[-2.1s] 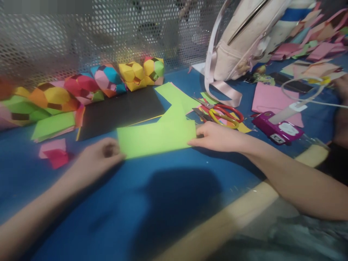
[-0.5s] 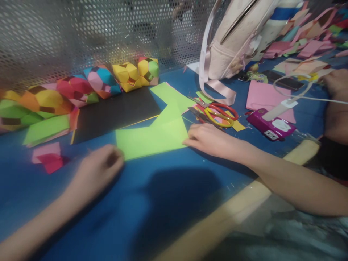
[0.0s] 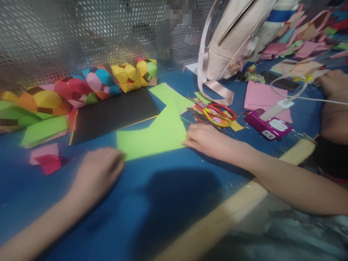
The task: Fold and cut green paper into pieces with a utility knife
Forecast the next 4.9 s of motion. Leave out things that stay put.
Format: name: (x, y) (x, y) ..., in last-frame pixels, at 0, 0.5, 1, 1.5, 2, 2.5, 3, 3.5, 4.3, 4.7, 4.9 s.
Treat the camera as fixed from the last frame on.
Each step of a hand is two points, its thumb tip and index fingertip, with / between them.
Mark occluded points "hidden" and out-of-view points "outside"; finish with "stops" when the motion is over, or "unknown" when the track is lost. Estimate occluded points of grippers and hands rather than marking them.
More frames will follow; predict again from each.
green paper sheet folded into a triangle: (158, 134) (158, 134) (158, 135) (158, 135) (158, 135) (160, 136) (161, 131) (157, 135) (159, 134) (151, 136) (149, 137)
left hand: (120, 157)/(120, 164) (126, 162)/(142, 156) (123, 164)/(137, 154) (126, 164)/(150, 154) (116, 170)/(134, 161) (103, 178)/(110, 183) (148, 178)/(154, 153) (137, 178)/(134, 164) (147, 152)/(145, 134) (146, 153)/(144, 137) (143, 153)/(142, 139)
right hand: (184, 141)/(191, 144) (180, 145)/(164, 148) (178, 148)/(159, 150) (175, 150)/(153, 151) (189, 150)/(175, 152) (199, 147)/(198, 150) (161, 187)/(150, 153) (175, 173)/(174, 152) (178, 154)/(179, 148) (174, 149)/(167, 143) (171, 150)/(163, 143)

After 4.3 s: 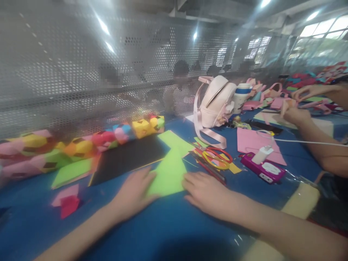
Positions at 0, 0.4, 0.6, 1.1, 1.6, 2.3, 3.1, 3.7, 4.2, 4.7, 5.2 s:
green paper sheet folded into a triangle: (167, 175) (161, 177) (159, 179) (160, 180) (161, 178) (162, 179) (164, 184) (164, 183) (163, 183) (167, 183) (169, 181)
red and black utility knife: (211, 171) (211, 171) (211, 171) (207, 168) (203, 165) (201, 163) (184, 164) (183, 165) (195, 167) (205, 176) (211, 185)
left hand: (157, 194)/(155, 174) (156, 195)/(155, 178) (152, 194)/(152, 180) (152, 195)/(153, 182) (153, 194)/(153, 181) (156, 190)/(152, 176) (153, 187)/(150, 179) unknown
right hand: (186, 198)/(186, 190) (181, 192)/(175, 185) (178, 192)/(172, 185) (206, 174)/(198, 168) (210, 167)/(204, 165) (205, 166)/(198, 159) (191, 172)/(186, 166) (192, 172)/(185, 167) (203, 172)/(197, 167) (213, 180)/(204, 174) (220, 188)/(209, 183)

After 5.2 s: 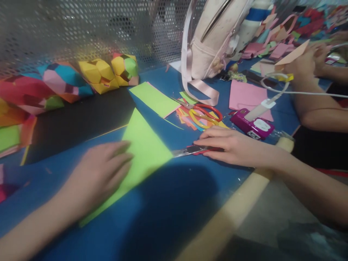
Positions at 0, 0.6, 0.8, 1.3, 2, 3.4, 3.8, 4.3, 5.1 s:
red and black utility knife: (195, 150) (199, 144) (193, 136) (178, 130) (185, 142) (191, 148) (192, 150) (192, 151) (192, 156)
left hand: (130, 166)/(133, 160) (137, 178)/(140, 151) (141, 181)/(139, 150) (141, 178)/(137, 146) (140, 177)/(137, 151) (142, 178)/(145, 159) (141, 177)/(148, 162) stops
right hand: (205, 152)/(191, 147) (209, 146)/(199, 142) (203, 139)/(194, 135) (186, 131)/(180, 129) (193, 141)/(184, 139) (202, 150)/(189, 149) (202, 152)/(189, 150) (202, 154)/(190, 150) (203, 161)/(192, 155)

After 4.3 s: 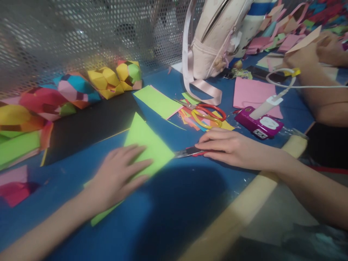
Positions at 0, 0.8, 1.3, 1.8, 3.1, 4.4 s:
red and black utility knife: (194, 152) (194, 157) (193, 159) (193, 160) (185, 168) (172, 179)
right hand: (204, 154)/(193, 151) (206, 161)/(194, 156) (206, 164)/(193, 159) (205, 165)/(193, 161) (200, 175)/(188, 169) (188, 187)/(177, 181)

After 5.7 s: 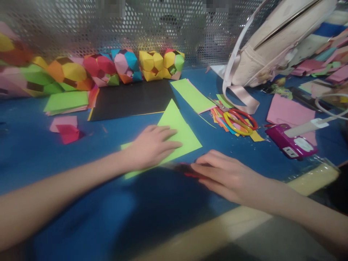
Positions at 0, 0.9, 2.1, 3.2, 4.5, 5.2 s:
green paper sheet folded into a triangle: (177, 134) (172, 138) (171, 140) (169, 142) (170, 143) (170, 139)
red and black utility knife: (186, 170) (177, 177) (165, 184) (154, 191) (142, 199) (201, 117)
left hand: (173, 149)/(179, 146) (170, 153)/(169, 150) (169, 153)/(169, 149) (170, 154)/(171, 149) (170, 154)/(171, 149) (167, 154)/(166, 150)
right hand: (201, 179)/(191, 173) (194, 184)/(182, 176) (189, 189)/(173, 180) (178, 194)/(166, 184) (171, 196)/(158, 188) (205, 122)/(200, 118)

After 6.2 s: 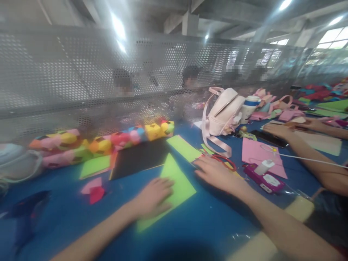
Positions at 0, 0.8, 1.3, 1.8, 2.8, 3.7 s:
rectangular green paper strip: hidden hidden hidden (175, 160) (182, 150) (185, 147)
left hand: (172, 207)/(172, 197) (167, 199)/(169, 191) (162, 194)/(173, 187) (144, 168)/(142, 160) (150, 172)/(144, 167) (166, 204)/(172, 190)
right hand: (198, 172)/(194, 168) (175, 207)/(169, 185) (179, 190)/(172, 176) (193, 155)/(193, 155) (199, 148)/(198, 149) (194, 152)/(193, 144)

